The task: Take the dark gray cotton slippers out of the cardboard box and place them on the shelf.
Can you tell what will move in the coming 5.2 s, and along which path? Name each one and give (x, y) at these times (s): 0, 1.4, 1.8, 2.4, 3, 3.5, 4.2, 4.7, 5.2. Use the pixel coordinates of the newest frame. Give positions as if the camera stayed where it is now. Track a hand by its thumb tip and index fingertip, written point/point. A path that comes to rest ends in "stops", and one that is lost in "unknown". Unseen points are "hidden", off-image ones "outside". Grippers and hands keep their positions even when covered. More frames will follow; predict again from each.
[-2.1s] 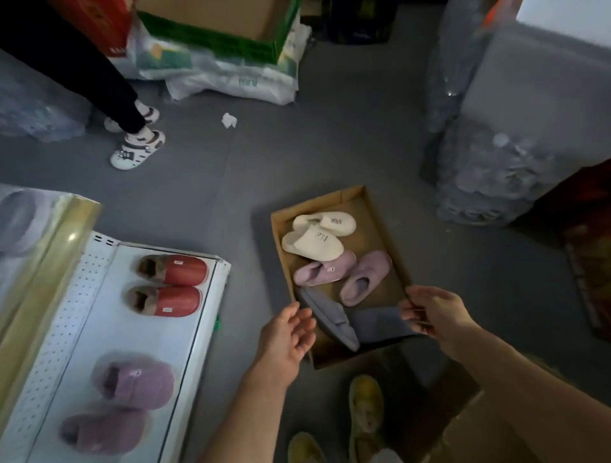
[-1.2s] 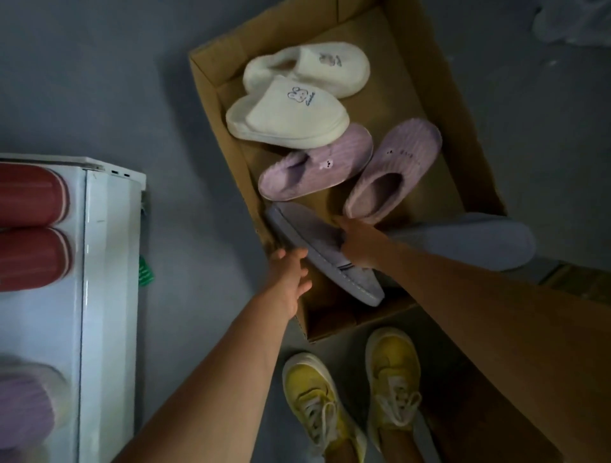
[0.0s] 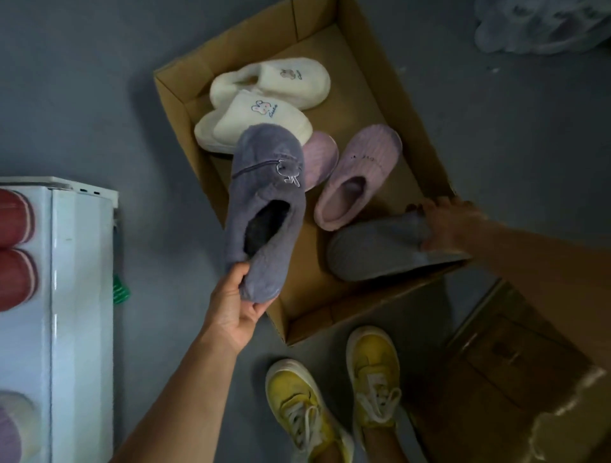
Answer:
dark gray cotton slipper: (265, 210) (346, 200) (335, 154) (321, 203) (304, 216) (250, 151) hidden hidden hidden
dark gray cotton slipper: (396, 246) (441, 159) (308, 198) (221, 257) (209, 248) outside hidden hidden hidden
left hand: (253, 264)/(261, 254) (347, 241)/(334, 237) (310, 215)/(301, 214) (232, 275)/(220, 253) (213, 296)/(210, 248) unknown
right hand: (417, 250)/(425, 209) (415, 215)/(460, 206) (317, 271)/(343, 243) (315, 231)/(352, 207) (339, 230)/(328, 222) (416, 162)/(398, 169) unknown

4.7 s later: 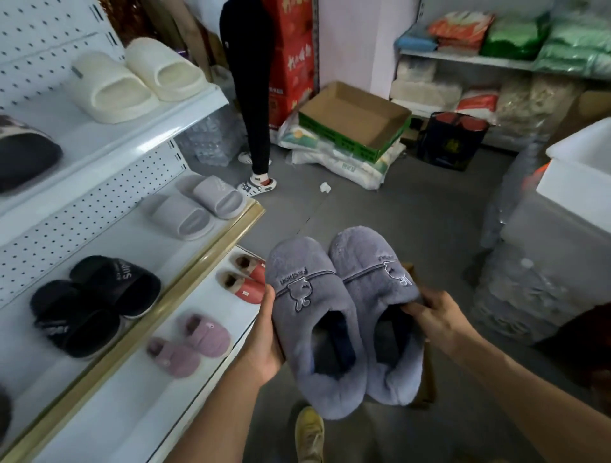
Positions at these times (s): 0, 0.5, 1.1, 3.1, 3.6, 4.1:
dark gray cotton slipper: (380, 310) (337, 429) outside outside outside outside
dark gray cotton slipper: (316, 325) outside outside hidden hidden outside
left hand: (273, 283)/(306, 291) outside/(210, 457) unknown
right hand: (404, 306)/(399, 309) (358, 416)/(353, 401) outside outside unknown

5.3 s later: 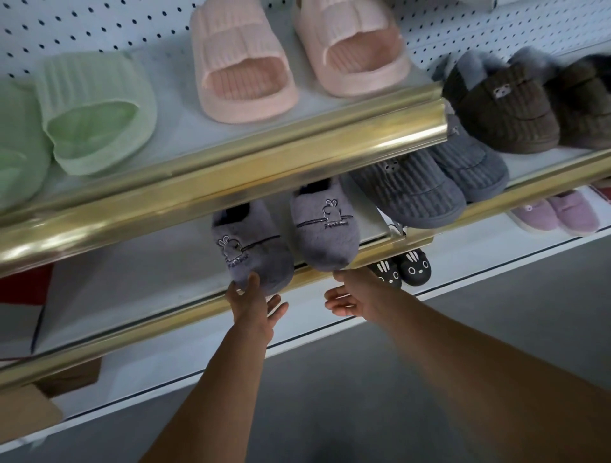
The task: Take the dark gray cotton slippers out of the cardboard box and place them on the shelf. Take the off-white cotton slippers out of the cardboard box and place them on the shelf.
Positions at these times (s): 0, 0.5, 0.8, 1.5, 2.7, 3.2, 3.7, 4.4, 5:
left hand: (255, 272)/(247, 276) (376, 265)/(381, 269) outside outside outside outside outside outside outside
right hand: (338, 276)/(332, 279) (464, 273)/(451, 282) outside outside outside outside outside outside outside

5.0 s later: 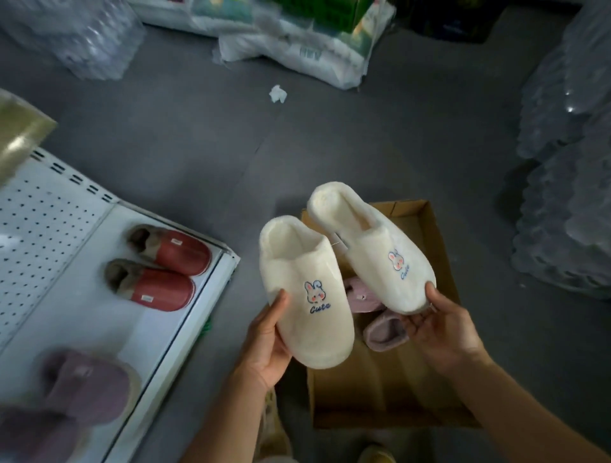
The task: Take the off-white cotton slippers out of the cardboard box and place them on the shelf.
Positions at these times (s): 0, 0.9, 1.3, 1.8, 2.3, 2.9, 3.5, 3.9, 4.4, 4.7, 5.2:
off-white cotton slipper: (306, 291) outside outside outside outside outside outside outside stops
off-white cotton slipper: (372, 248) outside outside outside outside outside outside outside stops
left hand: (296, 297)/(303, 286) outside outside unknown
right hand: (425, 286)/(405, 284) outside outside outside outside outside outside outside outside outside outside

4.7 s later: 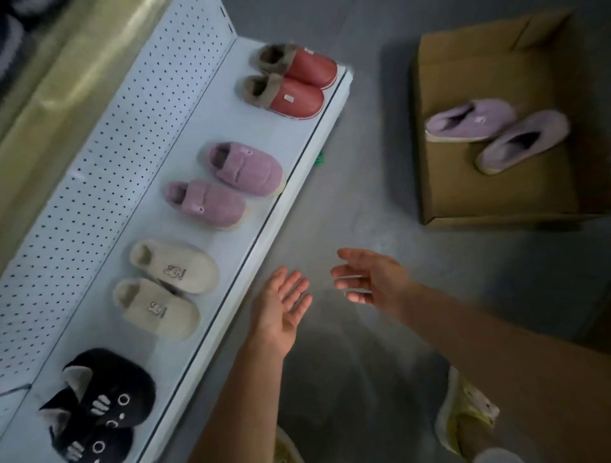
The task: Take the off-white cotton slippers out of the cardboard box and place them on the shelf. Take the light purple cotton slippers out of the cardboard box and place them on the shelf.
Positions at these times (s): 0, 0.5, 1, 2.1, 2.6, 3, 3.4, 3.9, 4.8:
light purple cotton slipper: (470, 121) (470, 121) (470, 121) (470, 125) (506, 108) (590, 160) (582, 161) outside hidden
light purple cotton slipper: (522, 141) (522, 141) (522, 141) (522, 141) (522, 141) (522, 141) (523, 149) outside hidden
left hand: (286, 273)/(291, 265) (463, 191)/(465, 193) (493, 115)/(500, 116) (445, 134)/(439, 125) (483, 143)/(480, 137) (505, 149)/(484, 138) (508, 162)/(495, 158) outside/(583, 82) unknown
right hand: (349, 260)/(336, 254) (585, 170)/(570, 173) (568, 141)/(561, 147) (488, 132)/(481, 136) (500, 124)/(508, 129) (583, 164)/(588, 181) (571, 175)/(579, 177) outside unknown

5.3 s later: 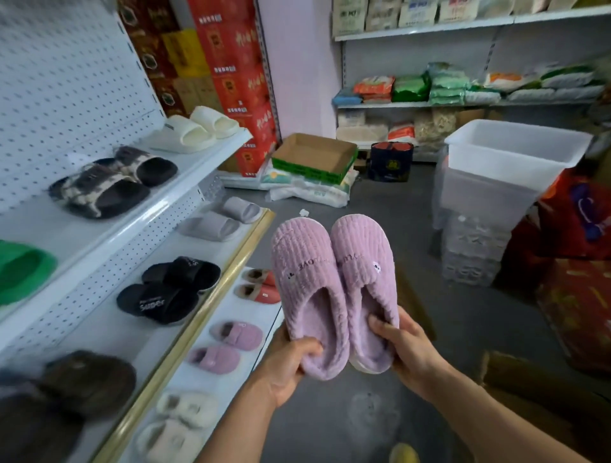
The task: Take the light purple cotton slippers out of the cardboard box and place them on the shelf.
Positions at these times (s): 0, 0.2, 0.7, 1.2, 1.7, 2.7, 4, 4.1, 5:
light purple cotton slipper: (366, 289) (339, 331) (308, 349) (390, 374) outside hidden outside outside outside
light purple cotton slipper: (309, 296) (269, 342) (186, 377) outside hidden hidden outside outside outside
left hand: (320, 352)/(325, 326) (277, 419)/(289, 376) outside/(185, 397) outside outside unknown
right hand: (366, 321)/(366, 304) (335, 374)/(336, 348) (290, 408)/(302, 371) (373, 460)/(372, 410) outside unknown

